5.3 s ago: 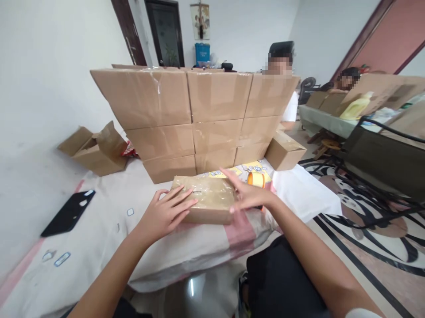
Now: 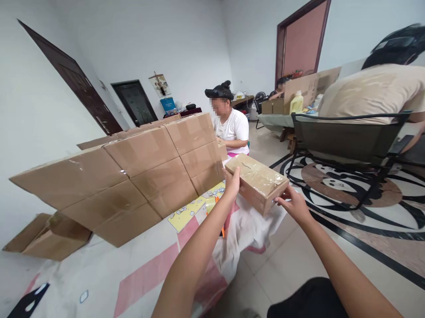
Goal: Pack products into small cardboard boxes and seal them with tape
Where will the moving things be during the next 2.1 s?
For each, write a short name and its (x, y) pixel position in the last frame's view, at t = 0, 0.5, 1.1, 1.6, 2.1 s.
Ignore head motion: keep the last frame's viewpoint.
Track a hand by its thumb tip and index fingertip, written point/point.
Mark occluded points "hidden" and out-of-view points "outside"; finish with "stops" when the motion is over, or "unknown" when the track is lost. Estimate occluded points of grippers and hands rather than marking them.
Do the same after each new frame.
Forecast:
small taped cardboard box: (256, 182) (246, 172) (205, 170) hidden hidden
small cardboard box with open flaps: (48, 237) (48, 237) (48, 237) (39, 242) (46, 239)
right hand: (273, 196)/(277, 187) (257, 183)/(261, 181) (144, 210)/(149, 215) (13, 249)/(13, 234) (6, 257)/(22, 247)

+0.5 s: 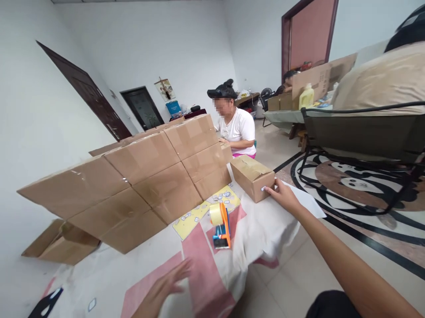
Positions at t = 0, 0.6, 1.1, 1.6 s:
small taped cardboard box: (252, 177) (206, 177) hidden hidden
small cardboard box with open flaps: (62, 243) (62, 243) (52, 248) (58, 245)
left hand: (176, 272)/(189, 261) (102, 282)/(112, 271) unknown
right hand: (265, 189)/(270, 186) (146, 219)/(151, 224) (26, 256)/(28, 241) (21, 264)/(35, 254)

